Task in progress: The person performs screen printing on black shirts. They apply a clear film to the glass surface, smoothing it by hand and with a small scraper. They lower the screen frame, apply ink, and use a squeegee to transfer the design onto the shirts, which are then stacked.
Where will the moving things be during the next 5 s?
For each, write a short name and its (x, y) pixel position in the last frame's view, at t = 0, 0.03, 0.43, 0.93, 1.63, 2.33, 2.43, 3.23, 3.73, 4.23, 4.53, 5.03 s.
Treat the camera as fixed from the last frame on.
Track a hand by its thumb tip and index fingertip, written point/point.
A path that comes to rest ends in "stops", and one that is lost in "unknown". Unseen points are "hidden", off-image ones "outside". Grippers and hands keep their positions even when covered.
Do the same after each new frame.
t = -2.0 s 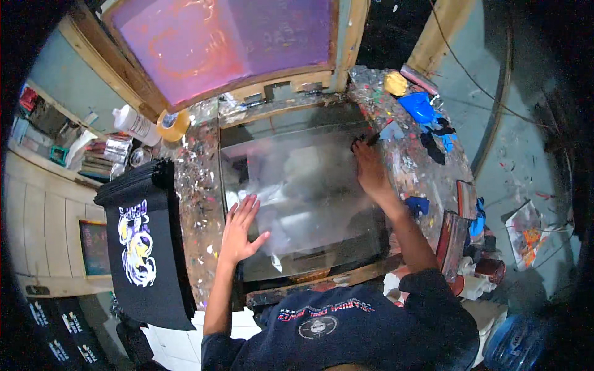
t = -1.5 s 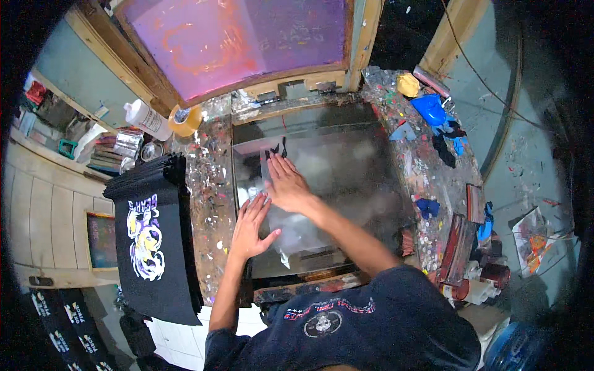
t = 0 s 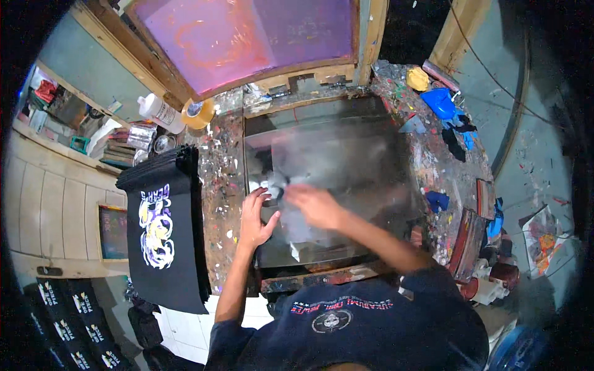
small black cloth scrap: (282, 186) (289, 177) (282, 179) (293, 210) (322, 204) (336, 192) (344, 176) (280, 162) (283, 163) (287, 152) (298, 144) (287, 173)
left hand: (280, 213)/(271, 195) (281, 213)/(272, 196) (281, 213)/(273, 195) (286, 212)/(276, 191) (292, 172)/(284, 173) (286, 165)/(288, 168) (286, 164)/(288, 170) (276, 166)/(283, 169) (279, 181)/(274, 176) stops
right hand: (305, 199)/(292, 186) (310, 191)/(298, 178) (305, 190)/(292, 178) (314, 222)/(298, 211) (338, 220)/(327, 210) (353, 206)/(342, 192) (356, 195)/(347, 180) (299, 184)/(288, 168) (296, 185)/(284, 169) (302, 170)/(293, 156) (312, 158)/(303, 148) (304, 194)/(291, 180)

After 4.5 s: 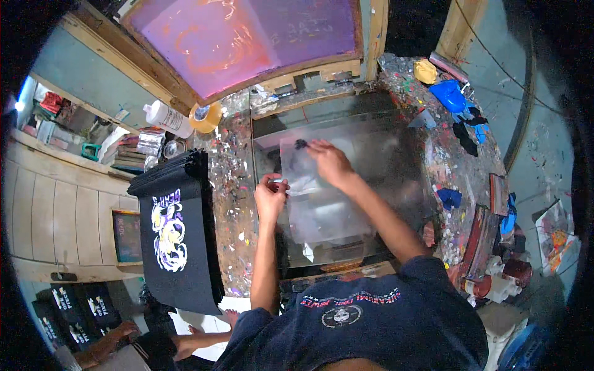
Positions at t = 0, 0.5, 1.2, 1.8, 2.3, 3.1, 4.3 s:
small black cloth scrap: (302, 145) (293, 175) (292, 179) (297, 163) (357, 147) (471, 161) (459, 168)
left hand: (285, 181)/(280, 178) (284, 180)/(281, 178) (282, 181)/(280, 178) (283, 179)/(280, 177) (282, 179)/(279, 178) (277, 180)/(273, 175) outside
right hand: (317, 158)/(308, 148) (310, 195)/(298, 182) (297, 190)/(295, 169) (298, 175)/(297, 154) (369, 157)/(366, 144) (467, 163)/(473, 150) (463, 169)/(465, 169)

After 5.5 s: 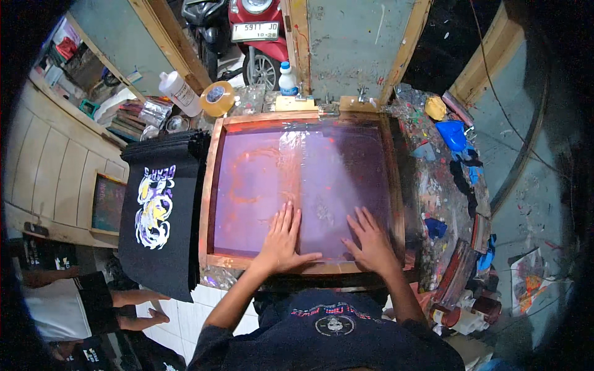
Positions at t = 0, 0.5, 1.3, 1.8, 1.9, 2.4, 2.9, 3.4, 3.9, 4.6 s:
small gray ink container: (410, 96) (410, 96) (405, 98) (403, 96) (409, 95) (420, 81) (375, 112) (363, 119) (345, 113) (335, 115)
left hand: (319, 255)/(298, 210) (308, 236)/(302, 199) (310, 217)/(298, 183) unknown
right hand: (346, 239)/(351, 215) (369, 208)/(373, 197) (403, 96)/(412, 91) (400, 100)/(410, 93) (411, 96)/(414, 89) (426, 83)/(414, 74) (384, 127)/(382, 118) (373, 119)/(363, 107) (337, 120)/(352, 105) (321, 116)/(338, 116)

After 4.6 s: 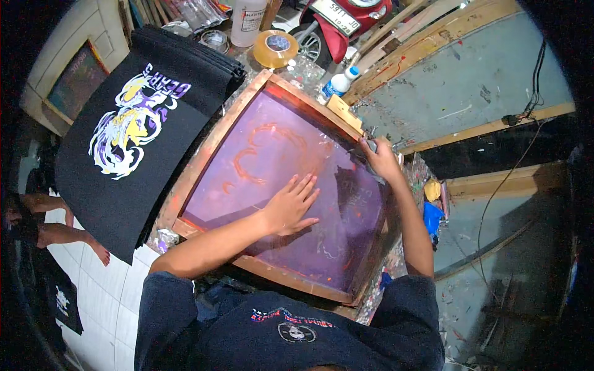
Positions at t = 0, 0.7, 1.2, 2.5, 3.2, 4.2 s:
small gray ink container: (371, 148) (368, 148) (381, 161) (396, 160) (402, 168) (399, 182)
right hand: (360, 140)/(368, 148) (357, 141)/(365, 146) (375, 153)/(378, 152) (388, 150)/(394, 154) (397, 161)/(401, 163) (392, 177)/(396, 172)

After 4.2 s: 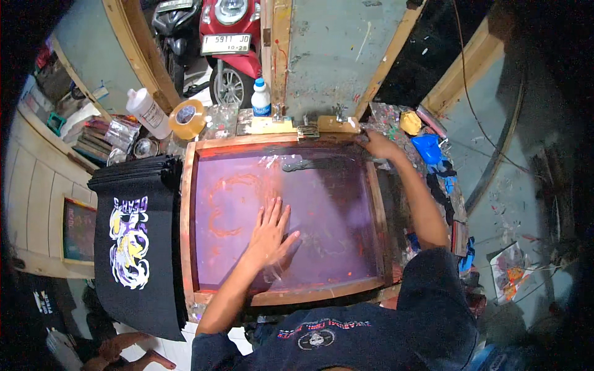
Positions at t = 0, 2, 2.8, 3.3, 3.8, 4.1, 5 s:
small gray ink container: (366, 141) (375, 108) (382, 114) stops
wooden-handled squeegee: hidden hidden (439, 269) (438, 274) (440, 220) (369, 165) (312, 139)
left hand: (296, 234)/(284, 206) (375, 113)/(371, 108) (257, 226)/(251, 213) (282, 294)/(268, 270) (274, 304)/(264, 281) (273, 302)/(264, 283) (274, 304)/(258, 279)
right hand: (353, 143)/(357, 134) (430, 96)/(416, 89) (455, 208)/(460, 206) (423, 283)/(451, 275) (448, 215)/(429, 198) (366, 175)/(385, 144) (306, 146)/(303, 120)

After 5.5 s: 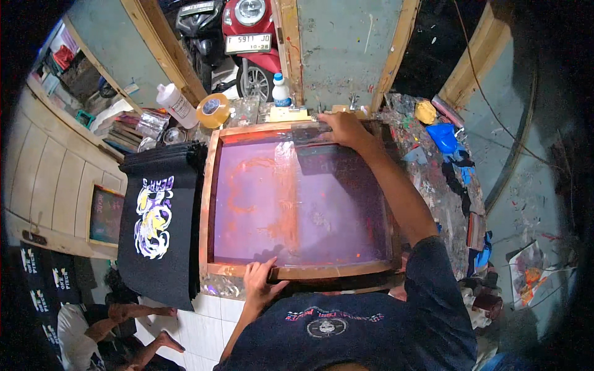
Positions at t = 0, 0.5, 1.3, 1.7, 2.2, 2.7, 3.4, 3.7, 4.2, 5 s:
wooden frame with purple printing screen: (299, 200) (300, 200) (300, 197) (300, 197) (301, 197) (300, 194) (298, 118) (292, 81) (288, 71) (284, 66)
wooden-handled squeegee: (331, 135) (330, 135) (332, 171) (335, 225) (340, 253) (341, 262) (332, 87) hidden hidden hidden
left hand: (286, 281)/(275, 257) (287, 280)/(275, 258) (286, 278)/(275, 256) (289, 275)/(275, 254) (292, 275)/(275, 255) (290, 274)/(272, 258) (276, 200)/(250, 190) (288, 227)/(273, 216) (202, 193)/(193, 180) (168, 185)/(171, 169)
right hand: (323, 138)/(319, 116) (321, 140)/(322, 118) (327, 181)/(331, 167) (336, 227)/(334, 220) (339, 261)/(337, 252) (334, 276)/(339, 262) (360, 156)/(360, 71) (361, 85)/(373, 20) (377, 34)/outside (372, 29)/outside

